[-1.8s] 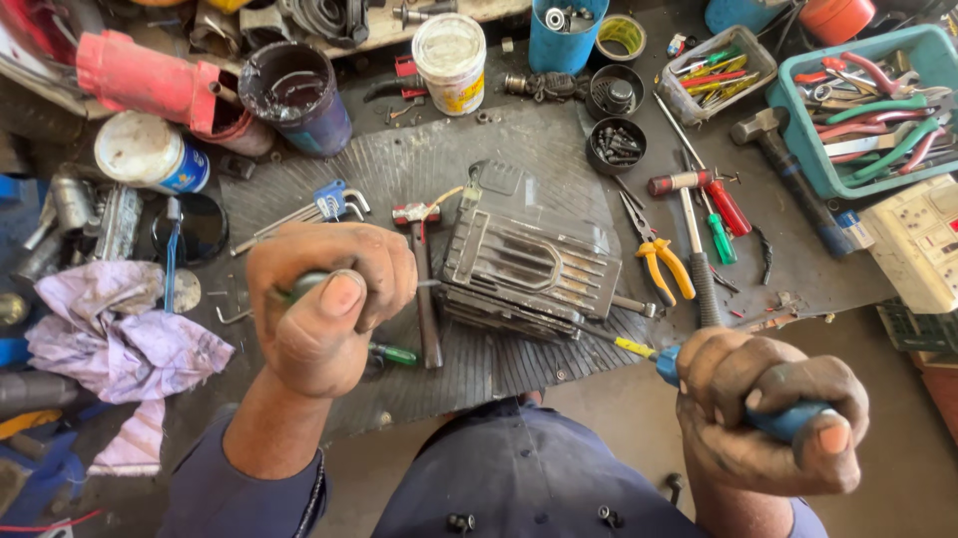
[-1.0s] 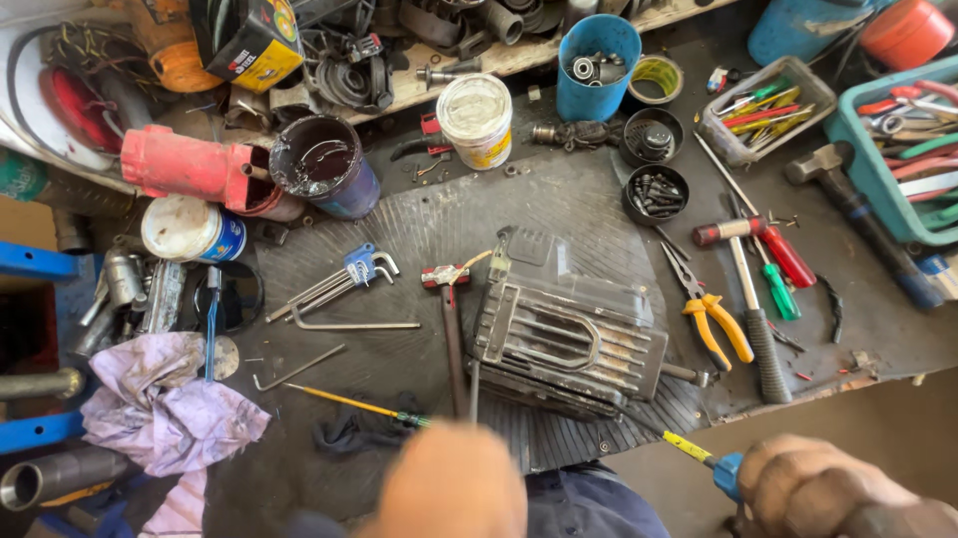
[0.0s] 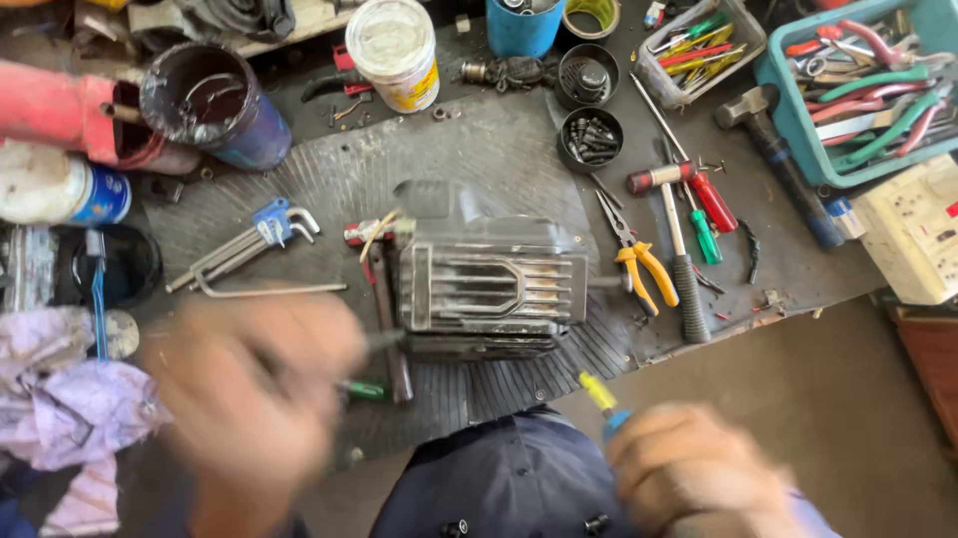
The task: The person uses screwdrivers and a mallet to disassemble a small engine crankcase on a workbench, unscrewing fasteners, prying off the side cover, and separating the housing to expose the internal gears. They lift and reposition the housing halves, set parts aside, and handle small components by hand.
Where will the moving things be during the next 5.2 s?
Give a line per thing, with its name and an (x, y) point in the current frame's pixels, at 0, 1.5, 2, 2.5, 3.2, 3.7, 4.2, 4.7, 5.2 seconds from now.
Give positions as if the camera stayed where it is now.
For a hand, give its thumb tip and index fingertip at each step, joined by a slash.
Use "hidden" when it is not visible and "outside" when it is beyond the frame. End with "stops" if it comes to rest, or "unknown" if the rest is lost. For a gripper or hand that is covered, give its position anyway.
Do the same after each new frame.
finned metal engine crankcase: (491, 278) (491, 278) (491, 278) (491, 278) (475, 253) (493, 250) (494, 243) (489, 254) (512, 271)
oval metal crankcase side cover: (482, 345) (482, 345) (482, 345) (482, 345) (482, 345) (471, 320) (484, 312) (487, 321) (499, 196)
long green-handled screwdriver: (367, 345) (363, 316) (250, 327) (320, 359) (252, 391) stops
blue-handled screwdriver with yellow tape: (614, 415) (618, 332) (733, 333) (697, 325) (292, 395) (290, 383) (273, 385) stops
left hand: (346, 321)/(328, 355) (388, 324)/(389, 332) (97, 378)/(166, 384) (426, 416)/(426, 398) (309, 378)/(276, 353) (338, 349)/(323, 325) (455, 175)/(396, 185) (438, 190)/(402, 188) (466, 378)/(408, 297)
right hand: (761, 513)/(714, 483) (764, 374)/(695, 357) outside/(941, 415) (826, 249)/(773, 285) (533, 307)/(554, 232) (558, 289)/(592, 240) (604, 196)/(581, 187) (581, 181)/(566, 158) (616, 295)/(656, 193)

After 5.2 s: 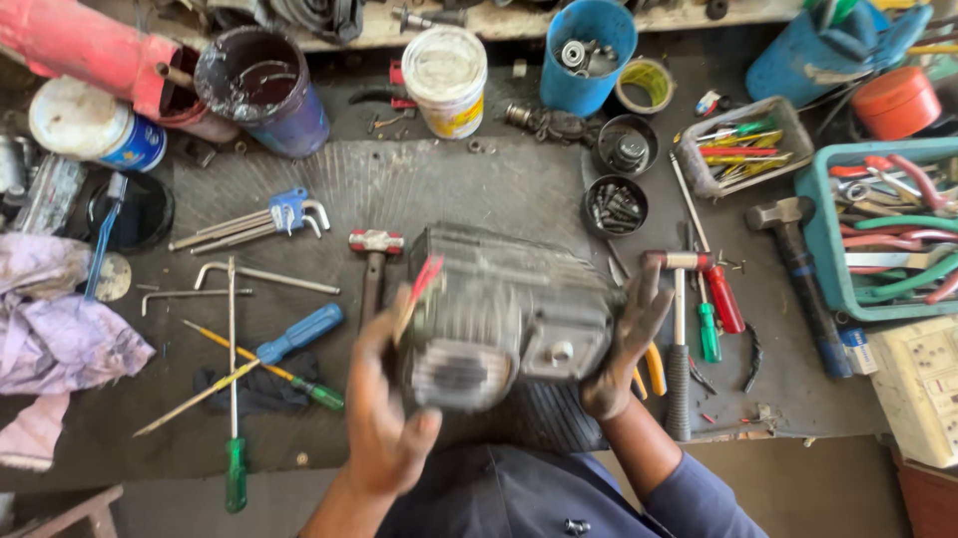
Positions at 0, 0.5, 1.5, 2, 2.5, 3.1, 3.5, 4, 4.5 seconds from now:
finned metal engine crankcase: (506, 321) (475, 378) stops
oval metal crankcase side cover: (509, 248) (477, 294) stops
long green-handled screwdriver: (233, 392) (233, 392) (237, 303) (233, 373) (254, 398) (257, 340) (306, 323) (331, 309) (367, 368)
blue-handled screwdriver with yellow tape: (247, 366) (247, 366) (288, 317) (593, 143) (771, 264) (752, 314) (668, 332) (647, 324) (653, 296)
left hand: (429, 423)/(397, 321) (323, 464)/(294, 426) (293, 355)/(275, 319) (192, 476)/(151, 425) (175, 458)/(157, 413) (296, 285)/(225, 292) (134, 267)/(232, 294) (233, 262)/(299, 312) (380, 374)/(363, 368)
right hand: (604, 373)/(669, 280) (579, 446)/(632, 386) (314, 370)/(258, 277) (598, 236)/(620, 153) (850, 333)/(835, 330) outside/(932, 312) outside/(805, 349) (872, 265)/(762, 286) (768, 264)/(718, 283)

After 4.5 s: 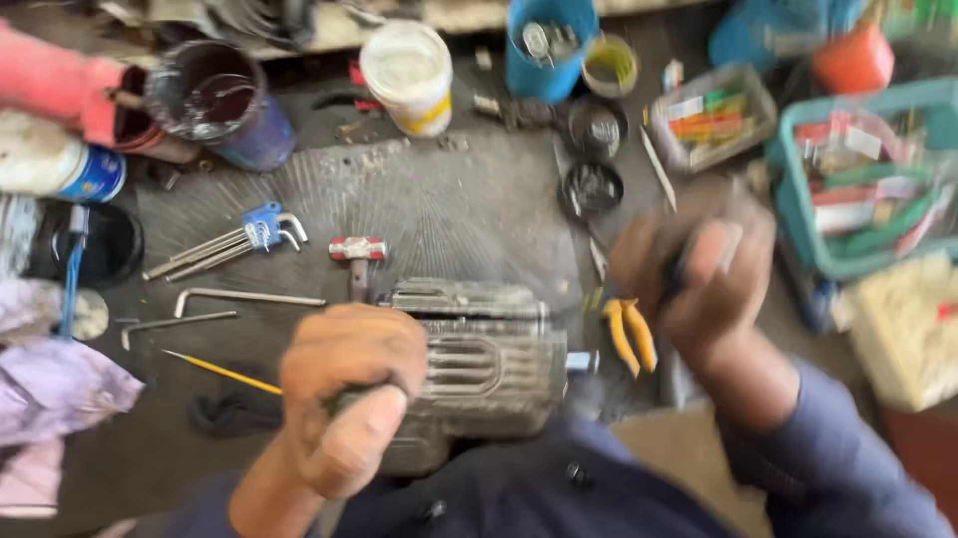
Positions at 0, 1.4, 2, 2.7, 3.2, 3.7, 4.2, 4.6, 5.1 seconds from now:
long green-handled screwdriver: (359, 396) (334, 317) (339, 330) (316, 350) (345, 343) (345, 344) (347, 360) (359, 357) (350, 393)
blue-handled screwdriver with yellow tape: (636, 281) (633, 302) (612, 314) (710, 275) (641, 303) (611, 296) (625, 289) (641, 306) (540, 391)
left hand: (373, 398)/(356, 390) (191, 340)/(218, 362) (240, 400)/(268, 407) (246, 420)/(276, 424) (265, 429)/(292, 425) (273, 424)/(295, 417) (273, 471)/(304, 455) (284, 459)/(305, 447) (326, 439)/(343, 425)
right hand: (739, 250)/(695, 270) (814, 332)/(744, 335) (739, 338)/(692, 332) (888, 243)/(867, 277) (851, 294)/(784, 298) (760, 269)/(706, 285) (766, 253)/(722, 269) (808, 308)/(748, 318) (489, 520)/(516, 497)

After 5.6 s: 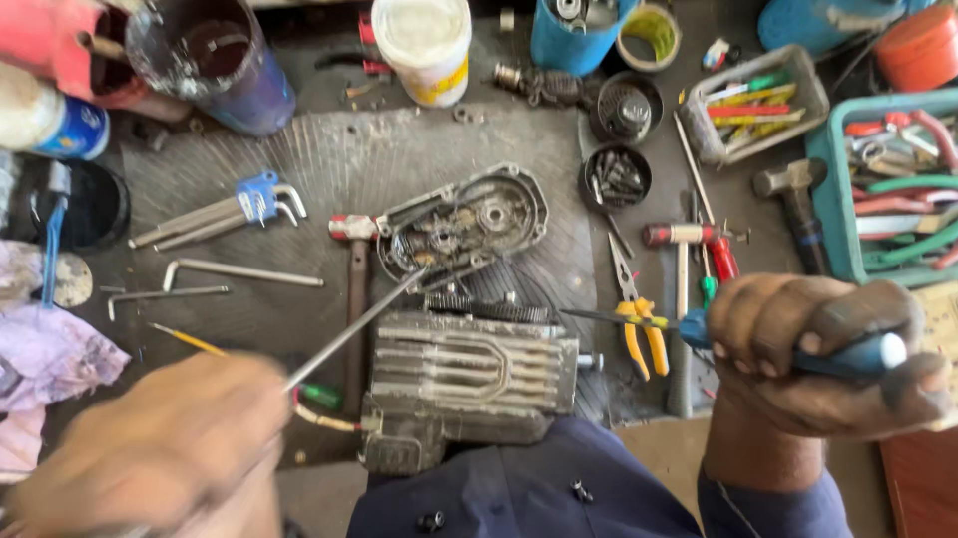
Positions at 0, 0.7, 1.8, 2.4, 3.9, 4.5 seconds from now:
finned metal engine crankcase: (472, 377) (472, 377) (471, 382) (509, 392) (502, 399) (502, 399)
long green-handled screwdriver: (299, 374) (260, 359) (246, 333) stops
blue-handled screwdriver with yellow tape: (689, 327) (717, 272) (697, 254) stops
thin black rubber gasket: hidden hidden hidden (503, 389) (503, 389) (545, 395)
left hand: (122, 510)/(193, 472) (357, 440)/(355, 419) (411, 348)/(380, 308) (440, 474)/(398, 392) outside (384, 534)/(399, 510)
right hand: (929, 366)/(814, 344) (856, 272)/(833, 256) (543, 359)/(568, 310) (561, 400)/(599, 327) outside (528, 470)/(540, 458)

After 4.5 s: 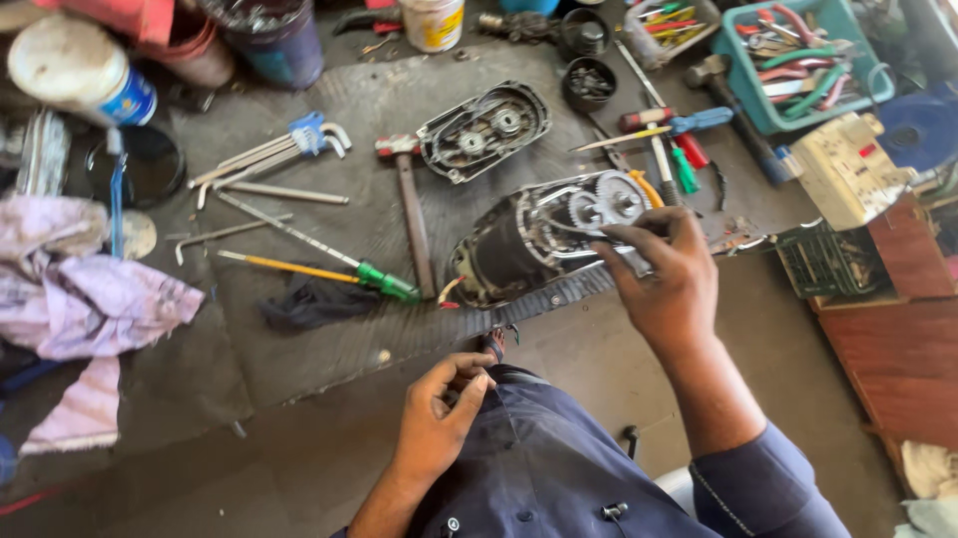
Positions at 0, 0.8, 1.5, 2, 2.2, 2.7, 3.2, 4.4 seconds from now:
oval metal crankcase side cover: (485, 131) (485, 131) (485, 131) (485, 131) (485, 131) (485, 131) (481, 131) (465, 65)
thin black rubber gasket: (587, 229) (662, 179) (713, 201) (752, 70) (690, 48) (496, 86) (462, 111) (463, 42)
left hand: (484, 380)/(490, 360) (436, 381)/(442, 365) (447, 330)/(451, 316) (470, 224)/(471, 203) (456, 203)/(448, 178) (509, 139)/(478, 92) (436, 139)/(425, 133) (463, 122)/outside
right hand: (600, 250)/(609, 226) (686, 214)/(692, 219) (722, 233)/(727, 228) (739, 107)/(742, 106) (697, 77)/(710, 63) (549, 74)/(546, 67) (502, 79)/(483, 52) (640, 206)/(639, 148)

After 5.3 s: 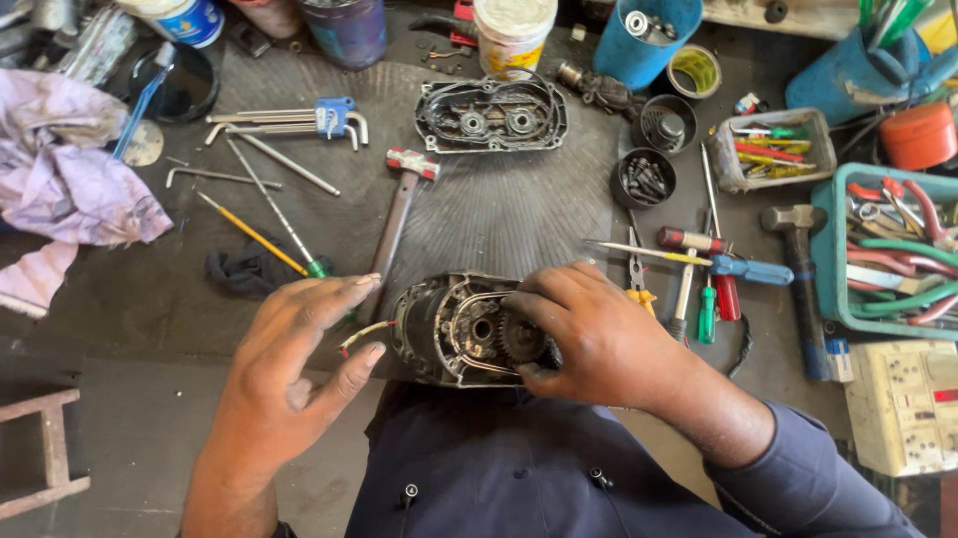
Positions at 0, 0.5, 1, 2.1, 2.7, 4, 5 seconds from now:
finned metal engine crankcase: (479, 329) (479, 329) (515, 330) (510, 308) (490, 315) (481, 313) (481, 313)
small steel gear: (524, 335) (523, 330) (510, 320) (510, 320) (510, 320) (510, 320) (497, 315)
left hand: (376, 349)/(363, 283) (378, 359)/(365, 292) (461, 386)/(415, 271) (473, 348)/(431, 277) (442, 360)/(443, 289) (470, 356)/(457, 304) (461, 314)/(456, 299)
right hand: (529, 372)/(510, 299) (530, 366)/(512, 296) (583, 393)/(576, 251) (508, 395)/(610, 314) (454, 416)/(562, 354) (503, 387)/(527, 302) (515, 318)/(517, 296)

